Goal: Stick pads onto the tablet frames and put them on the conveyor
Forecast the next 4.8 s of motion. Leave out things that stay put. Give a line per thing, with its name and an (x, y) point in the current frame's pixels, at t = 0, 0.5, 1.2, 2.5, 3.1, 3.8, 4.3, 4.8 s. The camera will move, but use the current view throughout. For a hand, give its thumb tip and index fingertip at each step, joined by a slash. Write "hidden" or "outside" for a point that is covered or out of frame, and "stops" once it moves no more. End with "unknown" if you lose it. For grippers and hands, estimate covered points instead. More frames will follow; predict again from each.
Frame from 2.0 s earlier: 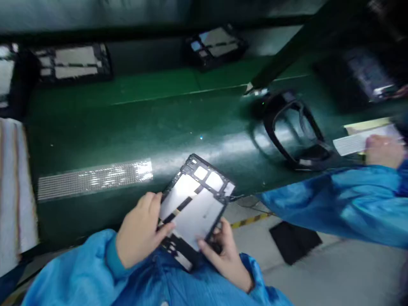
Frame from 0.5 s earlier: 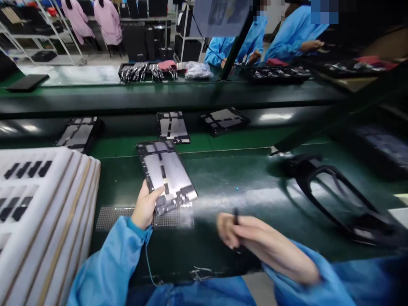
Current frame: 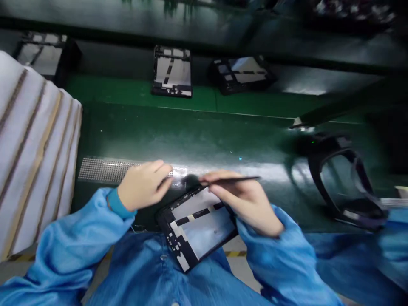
black tweezers: (229, 180) (191, 155) (200, 213) (214, 189) (203, 208) (192, 161) (234, 190) (195, 166)
left hand: (173, 179)/(171, 180) (168, 176)/(170, 172) (168, 175)/(171, 172) stops
right hand: (207, 186)/(203, 181) (177, 163)/(177, 162) (185, 213)/(182, 207) (196, 191)/(197, 186) (187, 201)/(182, 196) (179, 169)/(181, 168) (212, 190)/(212, 185) (182, 174)/(178, 171)

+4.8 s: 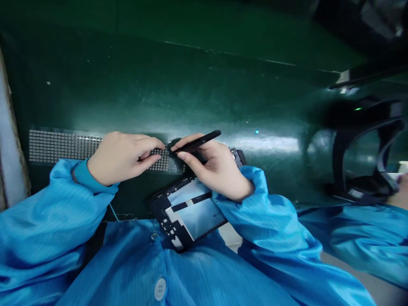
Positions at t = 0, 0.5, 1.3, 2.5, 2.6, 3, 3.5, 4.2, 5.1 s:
black tablet frame with silver plate: (196, 202) (196, 202) (196, 202) (204, 200) (207, 199) (203, 197) (200, 196) outside outside
black tablet frame with silver plate: hidden hidden hidden hidden hidden hidden outside outside (102, 45)
black tweezers: (196, 143) (195, 142) (250, 170) (285, 200) (291, 216) (284, 215) (272, 235) hidden (108, 48)
left hand: (156, 151)/(160, 149) (157, 152)/(161, 150) (156, 153)/(159, 149) (181, 195)/(165, 165) (187, 210)/(171, 174) (183, 205)/(174, 175) (184, 208)/(175, 178) (131, 132)/(137, 135) outside/(84, 39)
right hand: (177, 153)/(173, 149) (173, 148)/(170, 146) (222, 169)/(224, 162) (271, 199)/(269, 193) (270, 213)/(269, 208) (260, 209)/(261, 206) (250, 230)/(243, 233) outside unknown

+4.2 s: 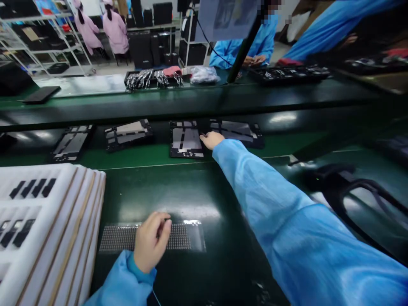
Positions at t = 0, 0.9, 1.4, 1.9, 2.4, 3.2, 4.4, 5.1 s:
black tablet frame with silver plate: (186, 139) (171, 142) (171, 142) (171, 142) (171, 142) (171, 142) hidden hidden
black tablet frame with silver plate: (129, 134) (149, 168) (238, 292) (223, 288) stops
black tweezers: hidden (167, 196) (323, 281) (205, 224) (221, 238) (212, 234) (226, 275) (208, 232)
left hand: (168, 219)/(170, 219) (143, 171)/(146, 174) (231, 301)/(220, 272) (185, 232)/(183, 233) (184, 233)/(184, 233) (184, 233)/(184, 234) (184, 232)/(188, 232) (184, 232)/(187, 231)
right hand: (186, 132)/(190, 130) (149, 201)/(170, 205) (293, 276)/(278, 264) (194, 234)/(191, 231) (203, 250)/(203, 244) (197, 247)/(194, 243) (208, 278)/(204, 273) (195, 240)/(193, 238)

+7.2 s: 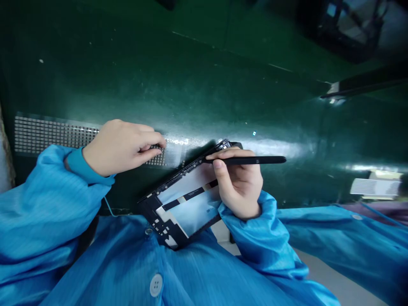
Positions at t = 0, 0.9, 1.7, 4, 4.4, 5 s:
black tablet frame with silver plate: (190, 196) (190, 196) (197, 193) outside stops
black tablet frame with silver plate: hidden hidden hidden (121, 12) (165, 116) (198, 196)
black tweezers: (246, 160) (192, 157) (279, 207) (254, 195) (377, 221) (188, 122)
left hand: (156, 147)/(160, 149) (156, 147)/(161, 148) (176, 202)/(166, 168) (112, 54)/(121, 67) unknown
right hand: (214, 161)/(215, 157) (170, 162)/(168, 162) (252, 200)/(255, 200) (262, 165)/(212, 200) (337, 219)/(291, 189) (168, 132)/(168, 132)

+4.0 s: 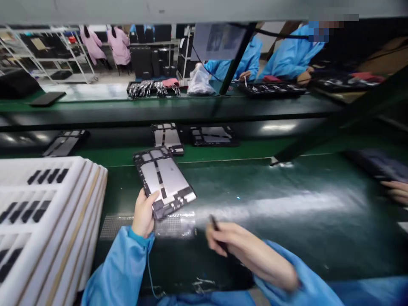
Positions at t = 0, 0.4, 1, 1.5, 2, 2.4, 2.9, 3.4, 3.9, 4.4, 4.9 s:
black tablet frame with silver plate: (164, 181) (185, 211) (227, 274) stops
black tweezers: (218, 233) (285, 242) (194, 203) (224, 250) (221, 255) (201, 210) (210, 213) (231, 255) (198, 209) (208, 209) (249, 233)
right hand: (206, 218)/(210, 245) (265, 243)/(255, 235) (184, 211)/(185, 210) (214, 250)/(210, 241) (205, 254)/(199, 244) (190, 217)/(189, 214) (198, 223)/(196, 220) (214, 258)/(210, 247) (189, 217)/(188, 215) (199, 217)/(200, 216) (233, 234)/(233, 231)

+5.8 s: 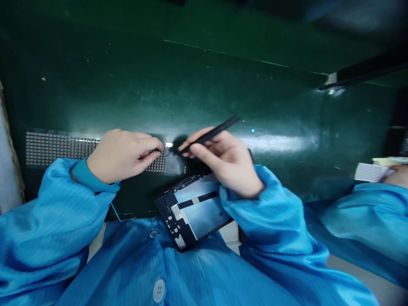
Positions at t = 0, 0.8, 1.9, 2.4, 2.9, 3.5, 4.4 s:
black tablet frame with silver plate: (201, 202) (201, 202) (209, 199) (215, 198) (212, 198) (257, 59) outside
black tweezers: (209, 136) (267, 173) (297, 207) (293, 220) (285, 227) (325, 61) hidden
left hand: (156, 149)/(159, 152) (159, 150)/(159, 151) (189, 199)/(178, 167) (199, 213)/(182, 169) (196, 213)/(181, 169) (150, 156)/(138, 118) (22, 57)/(67, 82)
right hand: (190, 150)/(189, 146) (220, 167)/(219, 160) (272, 204)/(267, 200) (264, 210)/(263, 208) (268, 217)/(270, 215) (287, 43)/(259, 64) outside

